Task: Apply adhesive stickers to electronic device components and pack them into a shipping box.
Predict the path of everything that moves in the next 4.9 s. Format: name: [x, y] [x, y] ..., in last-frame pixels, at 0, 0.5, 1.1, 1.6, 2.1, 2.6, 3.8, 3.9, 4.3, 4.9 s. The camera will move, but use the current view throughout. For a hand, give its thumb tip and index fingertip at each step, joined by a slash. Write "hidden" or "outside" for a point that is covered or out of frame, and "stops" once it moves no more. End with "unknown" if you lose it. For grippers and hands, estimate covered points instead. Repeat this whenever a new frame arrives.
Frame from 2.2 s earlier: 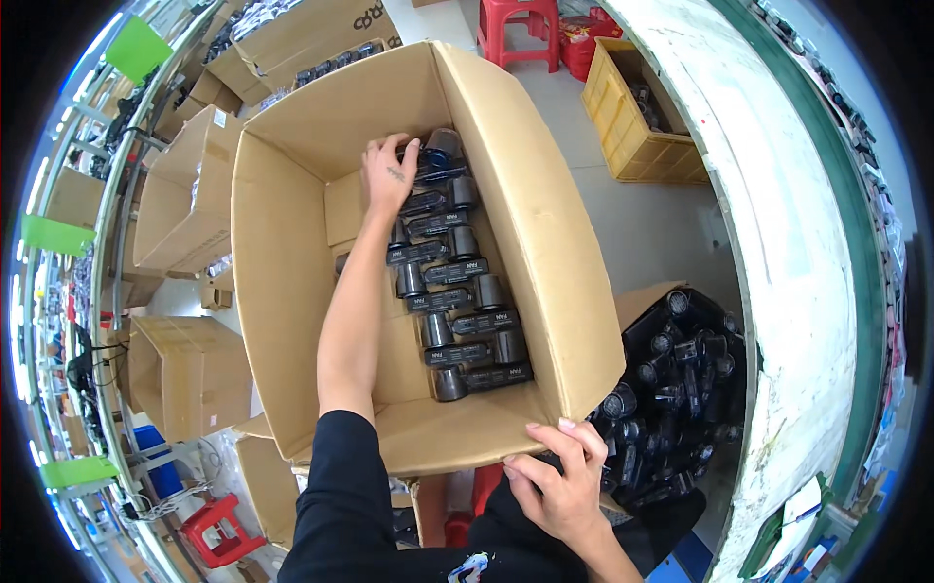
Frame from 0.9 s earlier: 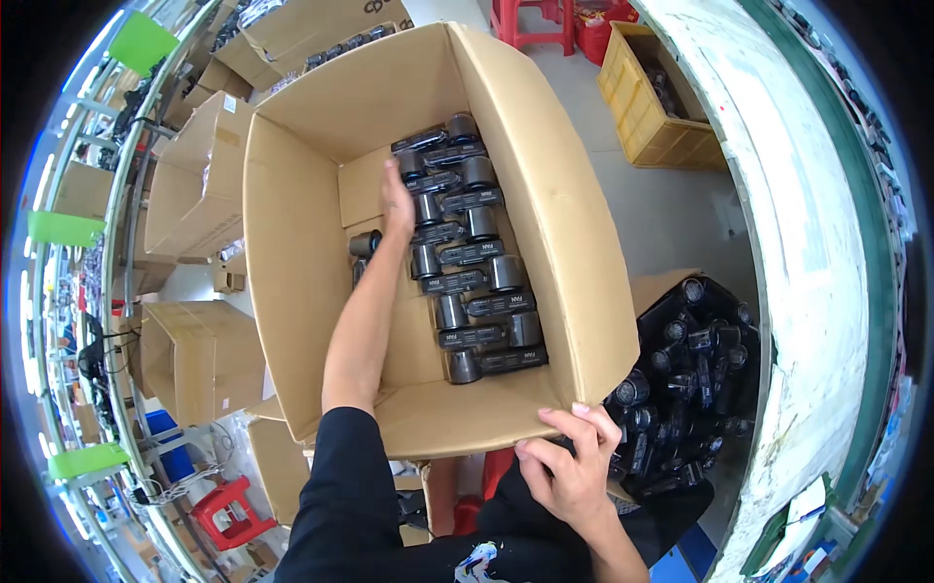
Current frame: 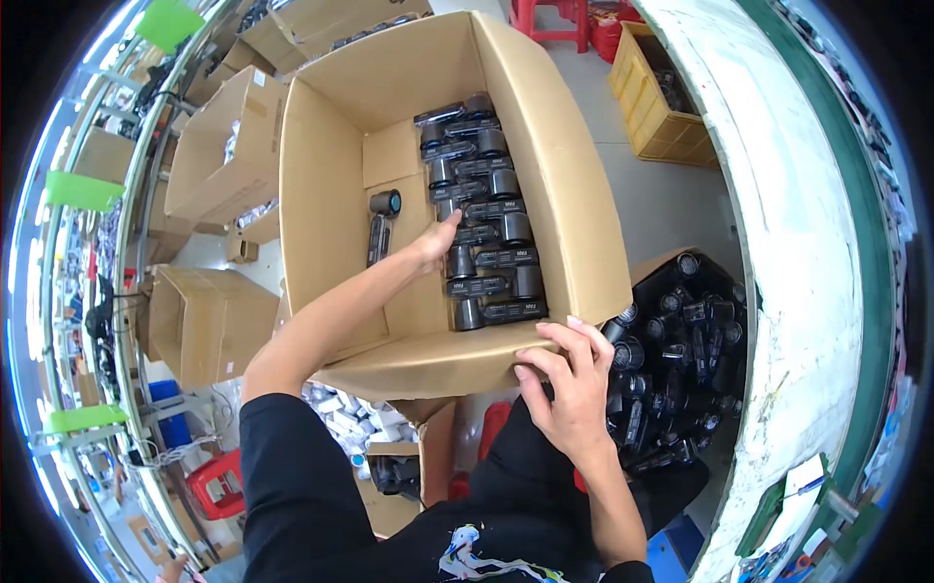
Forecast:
large open cardboard box: [450, 211] [454, 198] [453, 204] [449, 192] [455, 179] [450, 179] [417, 189] [443, 198] [456, 264] [571, 405]
black handheld fan: [381, 224] [381, 224] [383, 228] [385, 230] [395, 127] [424, 110] [408, 112] [432, 116] stops
left hand: [458, 210]/[471, 230] [459, 220]/[439, 238] [460, 111]/[449, 108] [401, 227]/[379, 206] [393, 116]/[374, 113] [402, 109]/[396, 130] [407, 137]/[375, 124] [446, 158]/[425, 138] [437, 375]/[430, 351] [465, 392]/[473, 366]
right hand: [527, 371]/[527, 355] [536, 383]/[537, 372] [534, 414]/[531, 404] [532, 390]/[535, 381] [532, 389]/[533, 379] [526, 411]/[524, 397] [519, 393]/[521, 381] [531, 376]/[537, 365] [506, 344]/[501, 326] [633, 420]/[653, 412]

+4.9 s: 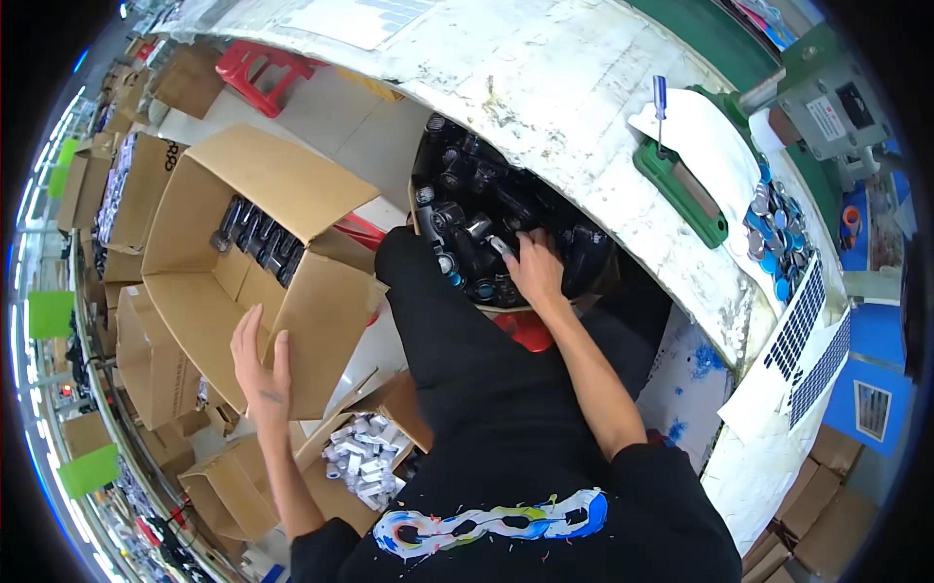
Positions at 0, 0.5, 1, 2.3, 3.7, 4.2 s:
black handheld fan: [501, 245] [533, 287] [539, 310] [547, 316] [566, 305] [567, 307]
small black oval sticker: hidden hidden hidden [761, 361] [577, 326] [577, 326]
left hand: [274, 330]/[259, 311] [518, 284]/[539, 292] [536, 312]/[540, 292] [539, 318]/[541, 289] [556, 321]/[546, 276] [558, 324]/[552, 278]
right hand: [509, 257]/[519, 236] [529, 324]/[541, 309] [743, 394]/[747, 383] [764, 372]/[772, 369] [584, 335]/[588, 332] [581, 335]/[590, 333]

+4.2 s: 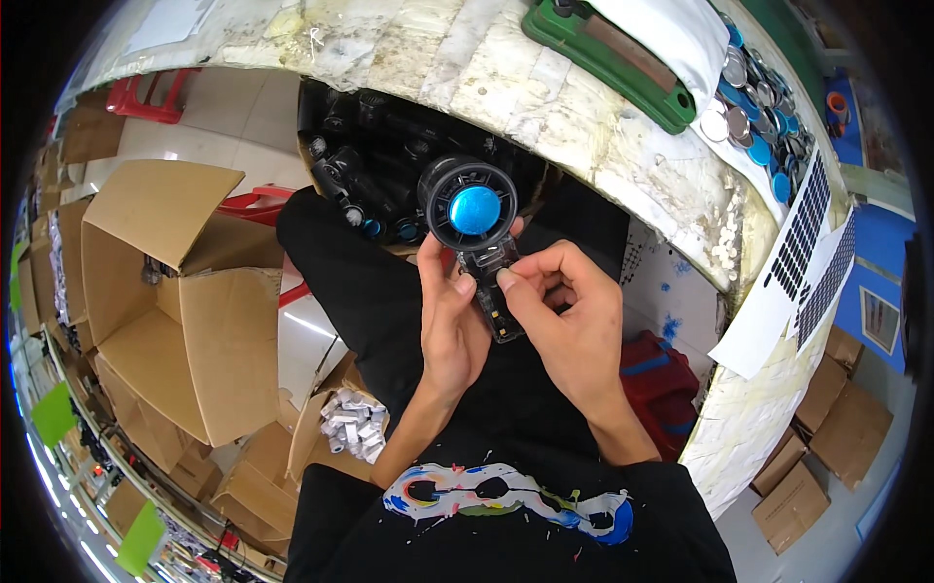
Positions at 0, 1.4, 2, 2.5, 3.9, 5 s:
black handheld fan: [480, 248] [141, 351] [175, 307] [196, 272] hidden hidden
left hand: [469, 276]/[456, 212] [145, 364]/[137, 337] [166, 302]/[175, 303] [193, 271]/[192, 278] [420, 203]/[412, 183] [456, 211]/[445, 200]
right hand: [506, 283]/[519, 277] [565, 194]/[572, 195] [590, 190]/[596, 188] [603, 195]/[611, 195] [757, 294]/[763, 280] [604, 308]/[610, 301]

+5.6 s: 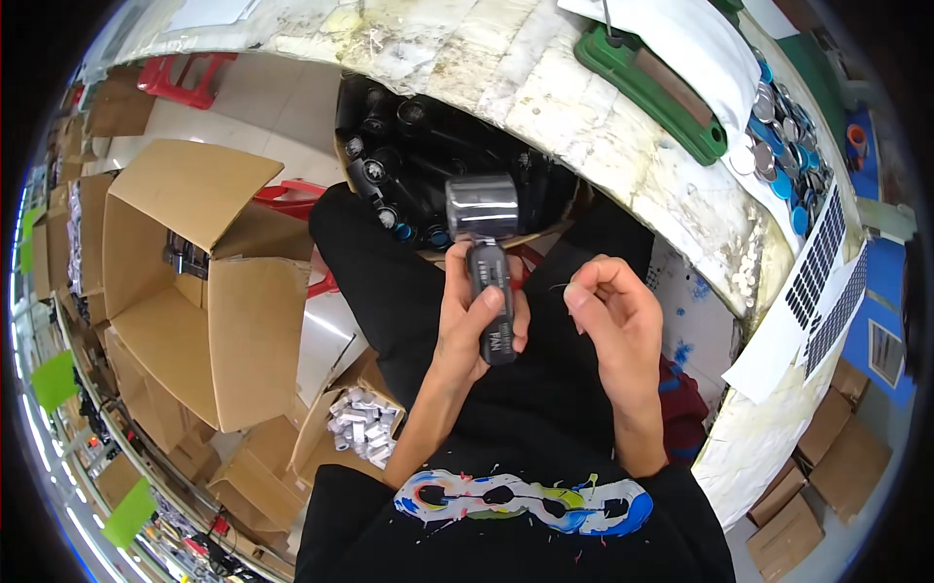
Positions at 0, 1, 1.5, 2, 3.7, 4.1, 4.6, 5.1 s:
black handheld fan: [487, 265] [504, 267] [505, 270] [502, 271] [254, 278] [260, 270] hidden hidden
small black oval sticker: [565, 290] [530, 293] [529, 294] [525, 296] hidden hidden hidden hidden
left hand: [479, 293]/[492, 242] [492, 303]/[519, 239] [500, 309]/[523, 244] [505, 316]/[526, 253] [250, 274]/[260, 272] [254, 278]/[258, 277] [213, 251]/[214, 235] [462, 209]/[451, 192]
right hand: [568, 295]/[572, 289] [539, 303]/[546, 298] [540, 302]/[549, 303] [536, 305]/[550, 307] [636, 228]/[642, 222] [634, 236]/[639, 227] [797, 346]/[800, 333] [795, 338]/[799, 325]

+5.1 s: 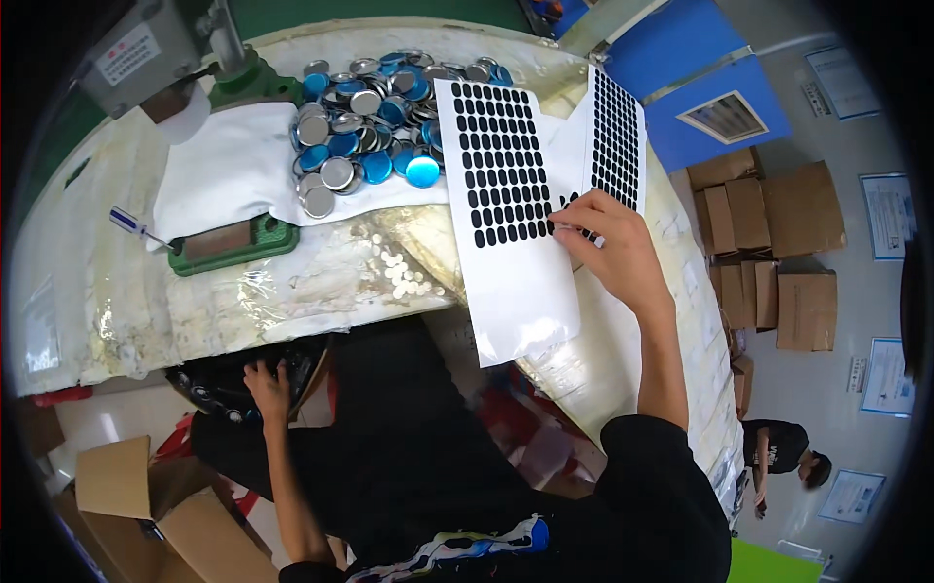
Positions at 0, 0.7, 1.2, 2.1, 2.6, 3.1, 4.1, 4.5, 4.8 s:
black handheld fan: hidden hidden [245, 395] [266, 444] [260, 435] [259, 439] [256, 449] [256, 447] [237, 463]
small black oval sticker: [552, 224] [560, 228] [467, 300] [282, 449] [278, 448] [276, 446] hidden hidden hidden
left hand: [277, 366]/[262, 360] [296, 376]/[273, 366] [257, 386]/[243, 390] [304, 457]/[260, 423] [305, 453]/[252, 417] [297, 455]/[257, 422] [262, 463]/[251, 412] [256, 456]/[256, 415] [241, 476]/[232, 432]
right hand: [568, 237]/[562, 223] [569, 235]/[572, 222] [579, 294]/[588, 294] [290, 448]/[287, 440] [285, 452]/[288, 442] [284, 451]/[285, 442] [300, 398]/[297, 387] [306, 394]/[305, 383] [296, 392]/[294, 384]

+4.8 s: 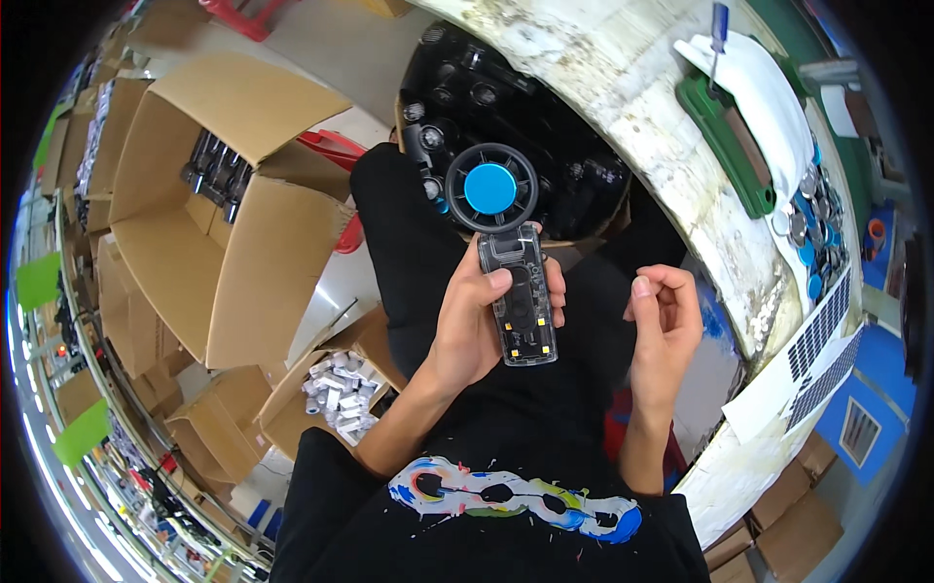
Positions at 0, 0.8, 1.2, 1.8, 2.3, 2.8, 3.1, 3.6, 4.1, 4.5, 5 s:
black handheld fan: [508, 255] [178, 231] [247, 276] [277, 296] [279, 283] [287, 272] [284, 270] [263, 284] [276, 265] [292, 260] [295, 262]
left hand: [514, 275]/[531, 226] [183, 219]/[188, 222] [252, 260]/[258, 266] [277, 295]/[284, 298] [269, 295]/[275, 283] [274, 304]/[272, 283] [276, 297]/[275, 288] [258, 286]/[253, 276] [265, 253]/[262, 260] [278, 248]/[279, 255] [278, 254]/[270, 248]
right hand: [634, 281]/[639, 274] [641, 262]/[643, 263] [673, 268]/[676, 269] [685, 257]/[688, 256] [684, 254]/[687, 255] stops

